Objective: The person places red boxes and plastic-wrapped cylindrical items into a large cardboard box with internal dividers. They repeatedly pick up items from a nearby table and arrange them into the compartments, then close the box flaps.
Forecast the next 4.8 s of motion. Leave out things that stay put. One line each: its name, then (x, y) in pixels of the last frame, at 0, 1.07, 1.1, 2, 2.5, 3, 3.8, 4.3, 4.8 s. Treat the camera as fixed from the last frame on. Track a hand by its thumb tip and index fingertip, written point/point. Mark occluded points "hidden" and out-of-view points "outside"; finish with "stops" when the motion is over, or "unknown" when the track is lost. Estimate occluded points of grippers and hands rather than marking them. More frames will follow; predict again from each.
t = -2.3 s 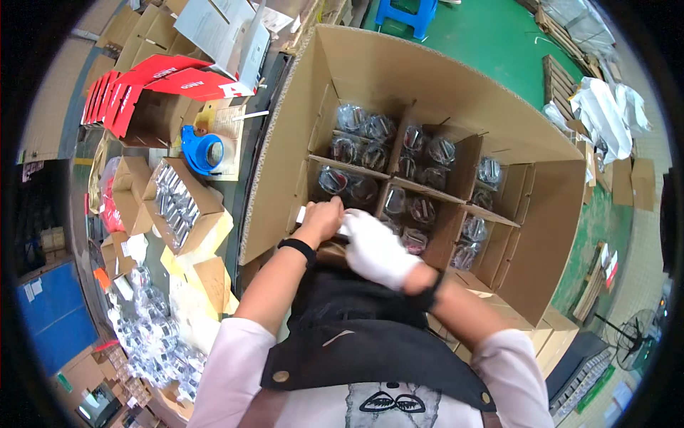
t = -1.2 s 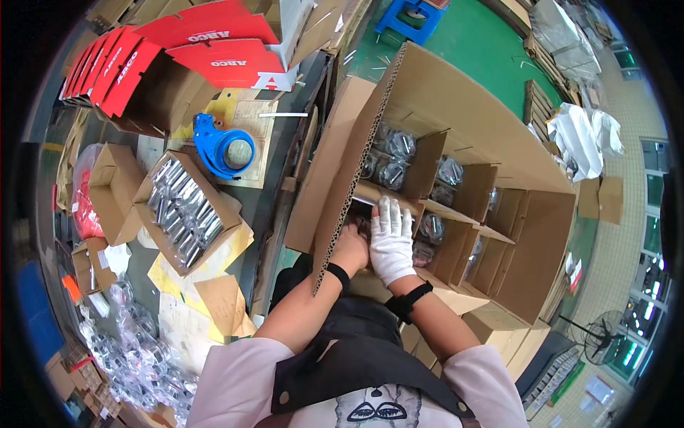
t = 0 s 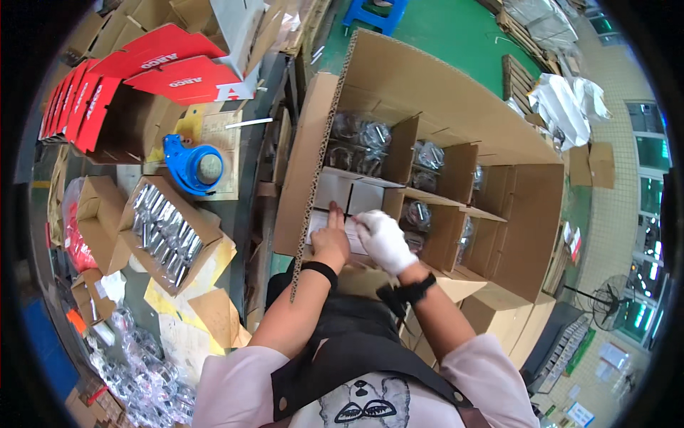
left hand: (338, 239)/(336, 208) (347, 211)/(346, 190) (345, 209)/(345, 189) (331, 206)/(339, 219) (341, 253)/(321, 214) (343, 220)/(326, 202) (333, 225)/(309, 195) (333, 208)/(313, 189) (354, 228)/(329, 193)
right hand: (359, 228)/(359, 217) (383, 227)/(394, 213) (383, 227)/(395, 214) (344, 217)/(377, 198) (346, 224)/(372, 201) (339, 227)/(345, 211) (327, 200)/(322, 202) (339, 216)/(330, 213) (403, 278)/(416, 256)

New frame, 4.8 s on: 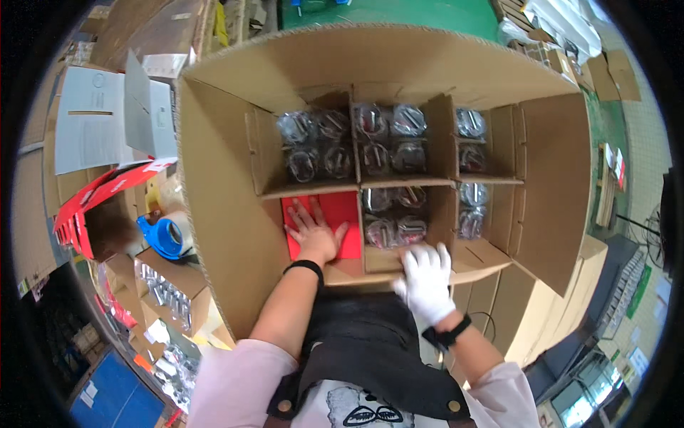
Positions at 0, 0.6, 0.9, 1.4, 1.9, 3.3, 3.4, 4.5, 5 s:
red ARCO box: (398, 219) (398, 213) (394, 214) (359, 185) (373, 202) (395, 215) stops
red ARCO box: (478, 212) (478, 212) (478, 212) (478, 212) (478, 212) (478, 212) (478, 212) (466, 210) (456, 204)
left hand: (345, 226)/(308, 199) (390, 231)/(387, 227) (390, 227)/(387, 223) (360, 244)/(370, 228) (369, 248)/(374, 215) (351, 232)/(343, 220) (349, 228)/(339, 217) (398, 220)/(371, 190) (453, 251)/(442, 246)
right hand: (396, 279)/(406, 251) (396, 212)/(397, 206) (407, 207)/(404, 182) (376, 170)/(375, 163) (386, 193)/(389, 187) (391, 213)/(400, 192) (383, 215)/(392, 195) (467, 281)/(476, 264) (442, 213)/(445, 216)

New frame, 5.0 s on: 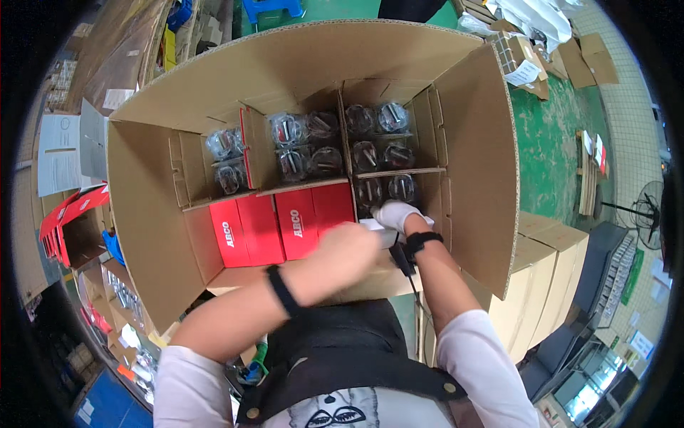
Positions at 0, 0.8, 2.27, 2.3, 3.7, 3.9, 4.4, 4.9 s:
left hand: (370, 254)/(360, 250) (373, 248)/(378, 230) (397, 209)/(394, 207) (393, 202)/(396, 205) (394, 212)/(366, 182) (399, 223)/(390, 185) (380, 230)/(384, 205) (385, 238)/(400, 206)
right hand: (373, 216)/(381, 219) (400, 198)/(397, 186) (402, 208)/(417, 194) (399, 209)/(417, 192) (417, 182)/(413, 178) (435, 176)/(432, 171) (454, 219)/(448, 210) (448, 216)/(449, 200)

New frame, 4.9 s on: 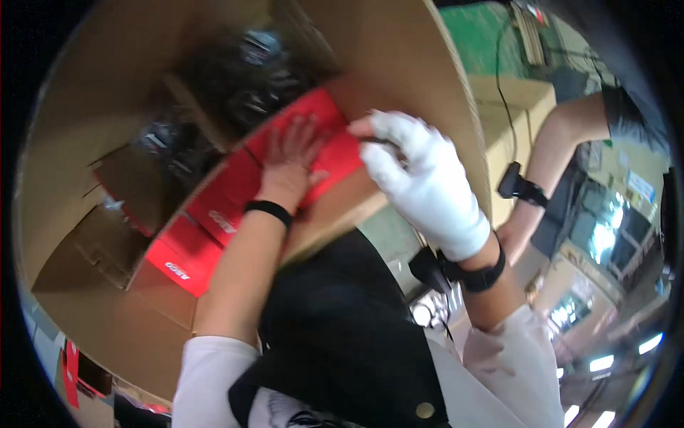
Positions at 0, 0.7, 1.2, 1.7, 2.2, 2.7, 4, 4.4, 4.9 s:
left hand: (325, 178)/(325, 136) (271, 99)/(258, 84) (284, 106)/(267, 83) (285, 106)/(267, 88) (270, 104)/(250, 83) (247, 78)/(285, 83) (273, 74)/(239, 59) (280, 195)/(277, 180) (212, 136)/(199, 136)
right hand: (372, 146)/(364, 123) (254, 41)/(249, 32) (235, 37)/(225, 21) (260, 67)/(238, 51) (272, 64)/(275, 42) (261, 73)/(274, 31) (308, 79)/(297, 76) (190, 208)/(189, 186) (161, 102)/(149, 94)

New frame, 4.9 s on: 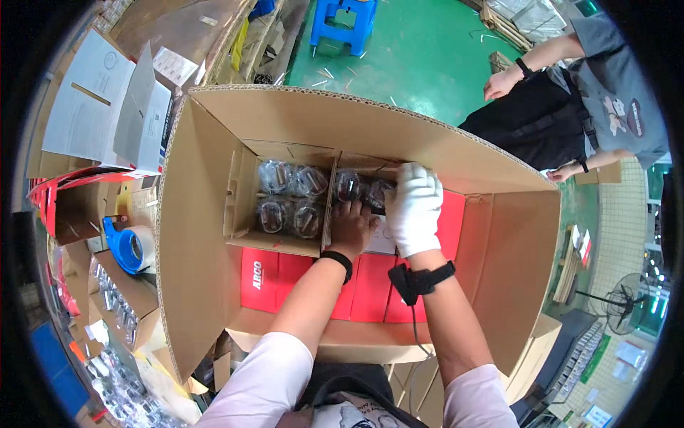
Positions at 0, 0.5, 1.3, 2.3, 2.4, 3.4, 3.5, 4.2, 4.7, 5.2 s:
red ARCO box: (290, 199) (290, 199) (290, 199) (290, 199) (290, 199) (278, 200) (291, 195) (296, 196) (306, 196) (299, 195)
left hand: (376, 226)/(366, 215) (371, 245)/(367, 218) (379, 211)/(372, 204) (352, 238)/(355, 234) (352, 234)/(353, 224) (344, 262)/(358, 246) (327, 270)/(335, 261) (308, 213)/(298, 195) (307, 219)/(292, 193) (304, 199)/(294, 184)
right hand: (404, 186)/(407, 175) (381, 189)/(384, 171) (382, 212)/(400, 194) (323, 193)/(336, 182) (330, 193)/(344, 187) (258, 258)/(267, 222) (273, 224)/(287, 212) (303, 171)/(312, 162) (312, 183)/(313, 164) (318, 193)/(339, 173)

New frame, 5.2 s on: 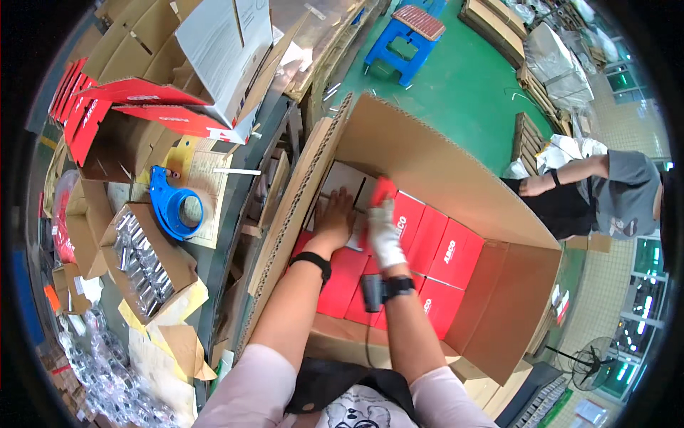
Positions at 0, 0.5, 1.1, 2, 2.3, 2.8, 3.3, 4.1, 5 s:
empty red ARCO box with white flaps: (219, 77) (219, 77) (219, 77) (219, 77) (219, 77) (219, 77) (219, 77) (207, 39) (474, 274)
nested empty red ARCO boxes: (141, 59) (141, 59) (141, 59) (141, 59) (141, 59) (141, 59) (141, 59) (95, 63) hidden
left hand: (357, 211)/(346, 194) (344, 208)/(335, 186) (336, 200)/(319, 182) (344, 231)/(343, 198) (349, 241)/(343, 216) (348, 250)/(343, 219) (332, 355)/(328, 328) (208, 152)/(191, 108) unknown
right hand: (373, 208)/(391, 195) (344, 202)/(373, 186) (345, 194)/(341, 194) (348, 224)/(353, 198) (345, 201)/(351, 198) (349, 204)/(357, 198) (382, 335)/(381, 320) (251, 10)/(248, 7) (458, 339)/(459, 332)

